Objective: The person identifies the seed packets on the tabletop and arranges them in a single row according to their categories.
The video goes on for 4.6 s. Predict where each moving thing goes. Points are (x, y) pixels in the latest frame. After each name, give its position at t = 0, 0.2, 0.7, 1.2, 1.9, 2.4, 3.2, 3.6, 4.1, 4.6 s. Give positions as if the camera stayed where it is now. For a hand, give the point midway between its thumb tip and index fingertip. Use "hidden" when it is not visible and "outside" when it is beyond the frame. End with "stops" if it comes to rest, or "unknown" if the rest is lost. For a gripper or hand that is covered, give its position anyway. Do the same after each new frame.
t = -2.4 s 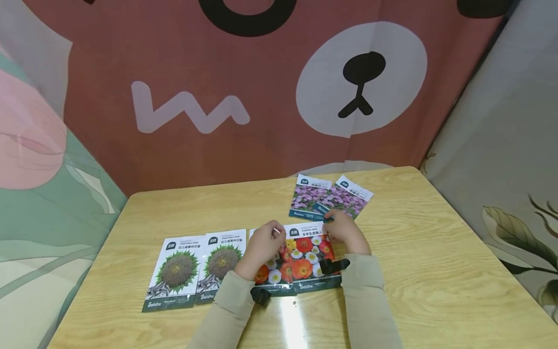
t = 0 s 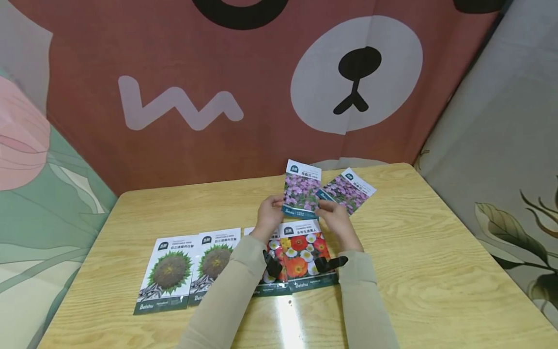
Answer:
pink flower seed packet: (302, 190) (302, 187) (306, 183) (312, 187) (336, 203) (351, 225) (348, 244) (347, 248) stops
left hand: (284, 207) (283, 207) (286, 206) (295, 209) (318, 224) (334, 245) (337, 259) (337, 263) stops
right hand: (320, 205) (320, 203) (325, 196) (336, 194) (359, 205) (369, 204) (366, 227) (364, 230) stops

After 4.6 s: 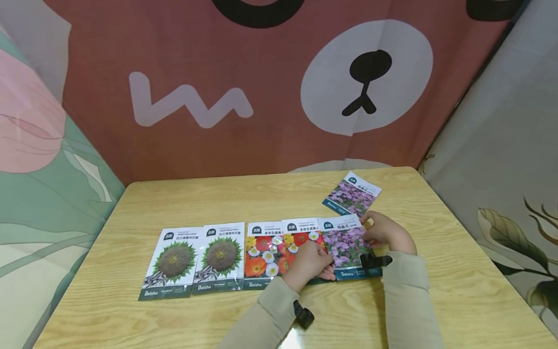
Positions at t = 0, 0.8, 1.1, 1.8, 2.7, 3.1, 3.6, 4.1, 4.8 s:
pink flower seed packet: (352, 196) (352, 196) (352, 196) (352, 196) (352, 194) (349, 190) (345, 188) (347, 184) (348, 181)
left hand: (337, 263) (337, 257) (338, 255) (328, 223) (324, 202) (324, 199) (323, 199) (319, 192) (324, 190)
right hand: (365, 232) (366, 232) (367, 229) (373, 213) (375, 200) (371, 194) (365, 194) (364, 191) (363, 190)

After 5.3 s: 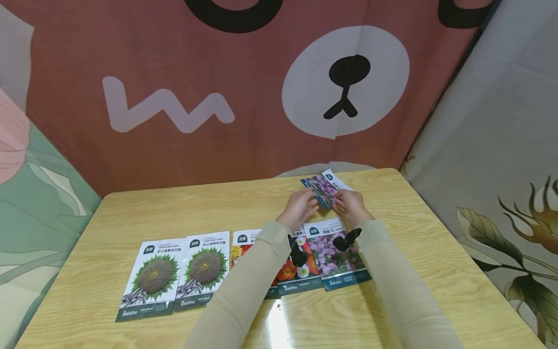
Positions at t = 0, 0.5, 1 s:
pink flower seed packet: (325, 189) (329, 189) (344, 201)
left hand: (315, 190) (322, 196) (328, 209)
right hand: (340, 194) (352, 193) (365, 195)

